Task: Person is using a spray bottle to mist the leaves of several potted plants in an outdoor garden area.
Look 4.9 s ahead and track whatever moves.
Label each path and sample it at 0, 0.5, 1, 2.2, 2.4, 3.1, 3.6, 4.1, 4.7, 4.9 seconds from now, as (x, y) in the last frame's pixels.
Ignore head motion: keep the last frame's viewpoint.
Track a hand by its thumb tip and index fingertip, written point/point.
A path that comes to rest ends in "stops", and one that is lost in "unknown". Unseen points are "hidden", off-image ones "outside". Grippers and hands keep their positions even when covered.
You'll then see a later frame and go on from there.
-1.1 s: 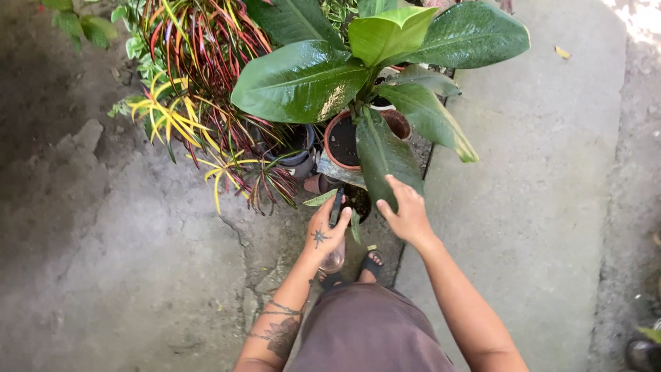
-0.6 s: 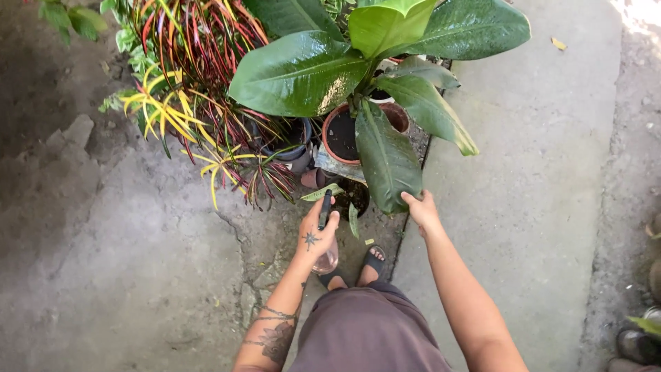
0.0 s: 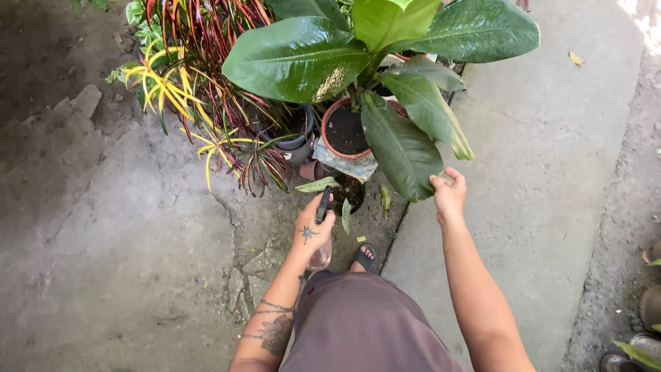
clear spray bottle with black nozzle: (321, 237) (319, 234) (315, 231) (315, 225) (314, 225) (322, 217) stops
left hand: (327, 209)/(330, 195) (329, 209)/(331, 200) (325, 207)/(329, 201) (324, 203)/(328, 196) (323, 200)/(327, 193) (333, 198)/(338, 187) (327, 192)/(334, 182) (327, 194)/(333, 183) (329, 196)/(336, 185) (334, 197)/(339, 185)
right hand: (434, 177)/(448, 171) (437, 174)/(452, 168) (435, 175)/(451, 169) (433, 175)/(449, 169) (433, 176)/(449, 170) (427, 178)/(443, 167) (419, 179)/(411, 163) (405, 172)/(411, 157) (407, 172)/(414, 157) (407, 175)/(417, 160)

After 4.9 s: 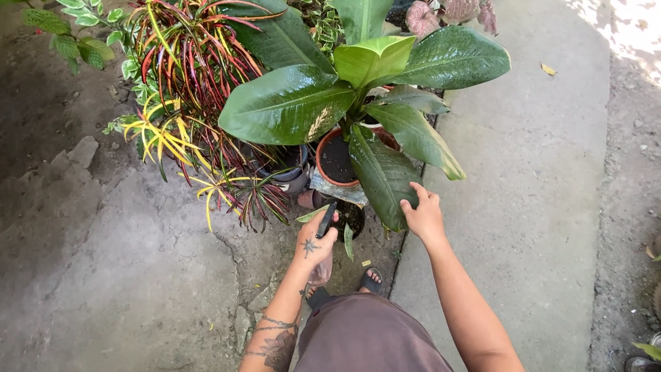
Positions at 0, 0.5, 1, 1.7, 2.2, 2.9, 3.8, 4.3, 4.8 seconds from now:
clear spray bottle with black nozzle: (322, 251) (311, 261) (310, 260) (313, 259) (313, 255) (311, 258) (329, 237) (344, 221) (359, 216)
left hand: (335, 231)/(338, 218) (322, 236)/(325, 231) (319, 234)/(322, 229) (322, 236)/(325, 227) (323, 232)/(325, 225) (320, 233)/(322, 227) (339, 213)/(328, 199) (360, 215)/(344, 195) (368, 229)/(354, 184)
right hand: (403, 201)/(410, 185) (399, 204)/(411, 189) (398, 205)/(410, 188) (399, 204)/(409, 187) (401, 204)/(411, 187) (402, 204)/(411, 187) (384, 220)/(396, 201) (352, 243)/(355, 194) (345, 211)/(356, 183)

